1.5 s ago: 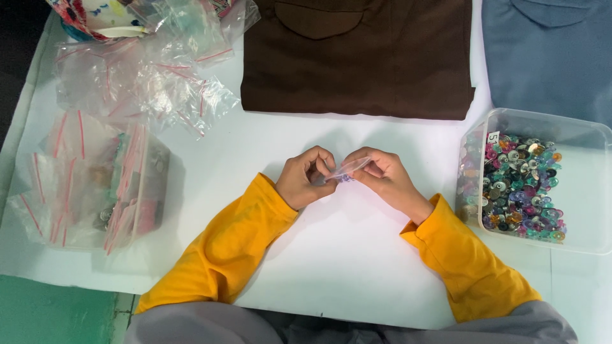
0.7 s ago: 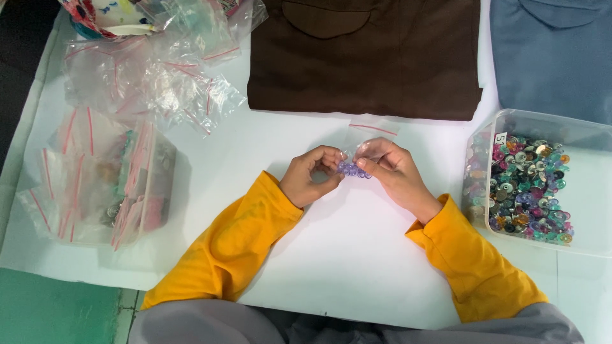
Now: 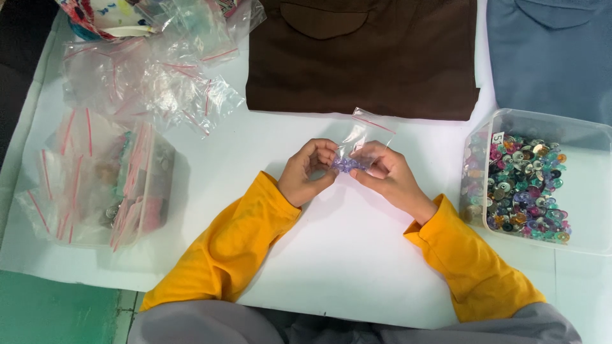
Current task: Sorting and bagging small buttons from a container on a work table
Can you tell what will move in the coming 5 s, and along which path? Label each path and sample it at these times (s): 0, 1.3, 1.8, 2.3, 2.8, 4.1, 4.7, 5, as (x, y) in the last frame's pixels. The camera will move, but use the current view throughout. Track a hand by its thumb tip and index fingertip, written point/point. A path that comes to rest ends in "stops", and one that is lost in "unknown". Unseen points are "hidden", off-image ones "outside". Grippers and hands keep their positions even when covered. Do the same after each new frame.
small zip bag of purple buttons: (360, 145) (352, 153) (344, 159) (343, 161) (346, 154) (345, 179) (346, 183) (347, 192)
left hand: (337, 170)/(337, 148) (336, 167)/(340, 152) (345, 181)/(344, 164) (343, 178)/(343, 167) (333, 159)/(337, 156) (332, 153)/(330, 156) (340, 163)/(337, 160) (343, 172)/(339, 168)
right hand: (351, 172)/(355, 156) (349, 172)/(350, 157) (353, 166)/(351, 161) (352, 168)/(351, 162) (356, 168)/(353, 158) (364, 155)/(368, 162) (357, 164)/(360, 164) (351, 170)/(352, 168)

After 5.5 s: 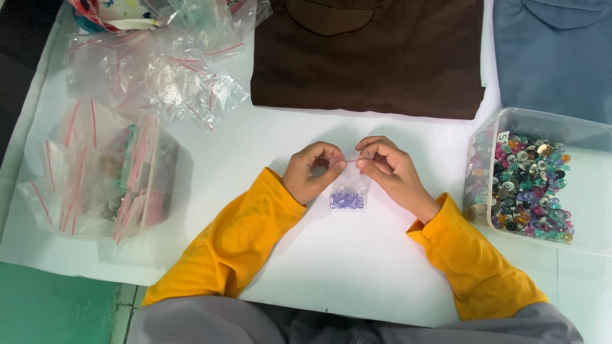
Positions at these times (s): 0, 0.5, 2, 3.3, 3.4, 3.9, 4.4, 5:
small zip bag of purple buttons: (349, 184) (353, 181) (229, 183) (221, 201) (220, 203) (233, 205) (245, 202) (221, 204)
clear tub of filled zip bags: (113, 177) (113, 177) (115, 194) (191, 209) (196, 206) stops
left hand: (344, 164)/(341, 160) (343, 160)/(340, 158) (166, 164)/(168, 159) (244, 224)/(242, 218) (252, 226)/(243, 209) (240, 222)/(248, 226) (232, 224)/(245, 226) (248, 218)/(232, 207)
right hand: (360, 163)/(362, 163) (368, 156)/(368, 158) (269, 157)/(261, 150) (271, 185)/(258, 173) (275, 188)/(269, 179) (281, 189)/(271, 189) (276, 192)/(268, 190) (271, 196)/(276, 183)

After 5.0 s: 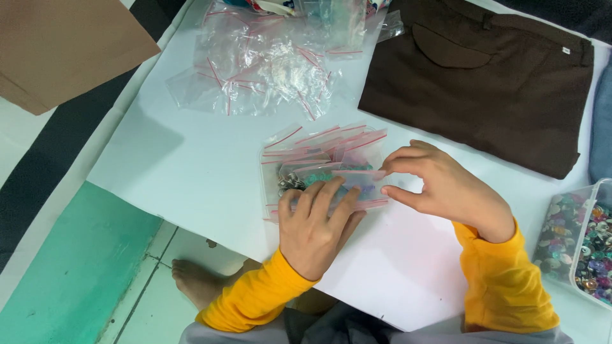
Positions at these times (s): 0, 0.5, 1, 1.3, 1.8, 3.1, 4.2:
small zip bag of purple buttons: (360, 184) (355, 190) (338, 166) (296, 141) (273, 121) hidden hidden
clear tub of filled zip bags: (322, 178) (325, 178) (305, 171) (267, 156) (251, 139) (231, 121) (231, 121)
left hand: (364, 205)/(356, 191) (339, 243)/(315, 217) (251, 226)/(256, 204) (230, 218)/(230, 195) (225, 200)/(221, 187) (439, 228)/(441, 194) (570, 233)/(607, 211)
right hand: (382, 191)/(386, 181) (401, 193)/(396, 146) (397, 168)/(355, 145) (344, 128)/(310, 112) (318, 111)/(290, 92) (460, 220)/(468, 198) (605, 257)/outside

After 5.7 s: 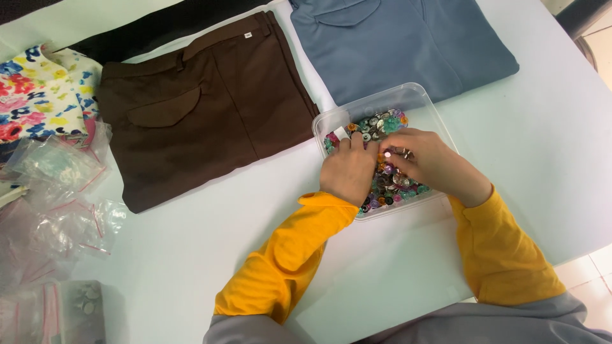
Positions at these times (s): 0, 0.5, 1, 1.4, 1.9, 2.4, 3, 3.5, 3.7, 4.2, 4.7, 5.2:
pink button: hidden hidden hidden hidden hidden hidden hidden (381, 146) (379, 141) (357, 144) (294, 186) (248, 217)
left hand: (368, 166)/(367, 149) (362, 146)/(373, 116) (374, 176)/(368, 126) (362, 159)/(366, 151) (364, 138)/(376, 106) (366, 168)/(367, 160) (368, 167)/(366, 164) (373, 155)/(375, 148) (370, 147)/(380, 128) (359, 147)/(366, 136) (297, 204)/(299, 202) (252, 222)/(250, 207)
right hand: (389, 158)/(377, 150) (398, 134)/(384, 129) (378, 177)/(371, 136) (386, 165)/(378, 147) (402, 130)/(387, 119) (394, 156)/(389, 143) (392, 160)/(385, 147) (390, 153)/(386, 141) (388, 154)/(381, 138) (383, 142)/(381, 137) (332, 236)/(335, 240) (257, 222)/(253, 216)

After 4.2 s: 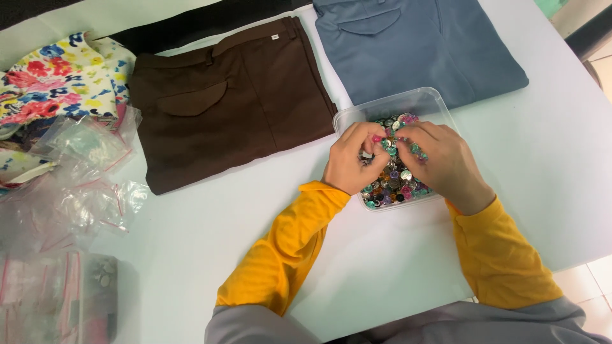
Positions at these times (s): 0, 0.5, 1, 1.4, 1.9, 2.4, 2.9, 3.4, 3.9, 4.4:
pink button: (376, 140) (313, 178) (265, 206) (263, 201) stops
pink button: hidden hidden hidden hidden hidden hidden hidden (415, 123) (408, 124) (403, 130)
left hand: (378, 143)/(385, 133) (315, 195)/(317, 193) (267, 213)/(267, 197) (265, 207)/(263, 197) (275, 213)/(266, 196) (380, 175)/(379, 145) (371, 133)/(371, 135) (388, 148)/(389, 135) (383, 139)/(394, 121) (377, 149)/(381, 150)
right hand: (399, 141)/(399, 135) (347, 225)/(350, 229) (275, 210)/(271, 204) (276, 202)/(274, 194) (288, 220)/(281, 210) (397, 121)/(386, 113) (393, 151)/(377, 132) (409, 130)/(400, 123) (417, 123)/(404, 114) (415, 133)/(399, 112)

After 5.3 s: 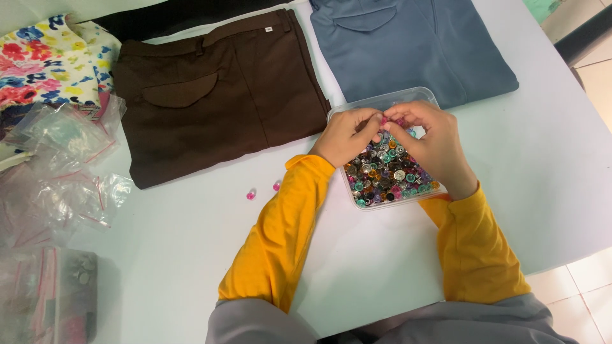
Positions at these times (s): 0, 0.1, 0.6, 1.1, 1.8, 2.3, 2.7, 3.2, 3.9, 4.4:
pink button: (383, 120) (372, 123) (309, 140) (211, 218) (197, 200) (190, 210) (195, 211) stops
pink button: (388, 123) (381, 130) (338, 168) (256, 248) (215, 205) (214, 205) (211, 206) stops
left hand: (376, 118)/(386, 122) (382, 120)/(389, 117) (310, 143)/(307, 132) (207, 219)/(207, 215) (202, 203)/(201, 196) (198, 212)/(197, 204) (202, 214)/(200, 202) (205, 215)/(202, 201) (199, 213)/(200, 202) (201, 212)/(200, 197)
right hand: (387, 125)/(386, 113) (387, 123)/(389, 113) (337, 178)/(337, 161) (257, 248)/(252, 244) (212, 210)/(214, 201) (211, 211)/(215, 201) (211, 209)/(211, 202) (239, 208)/(238, 194) (247, 199)/(244, 189) (272, 190)/(268, 183)

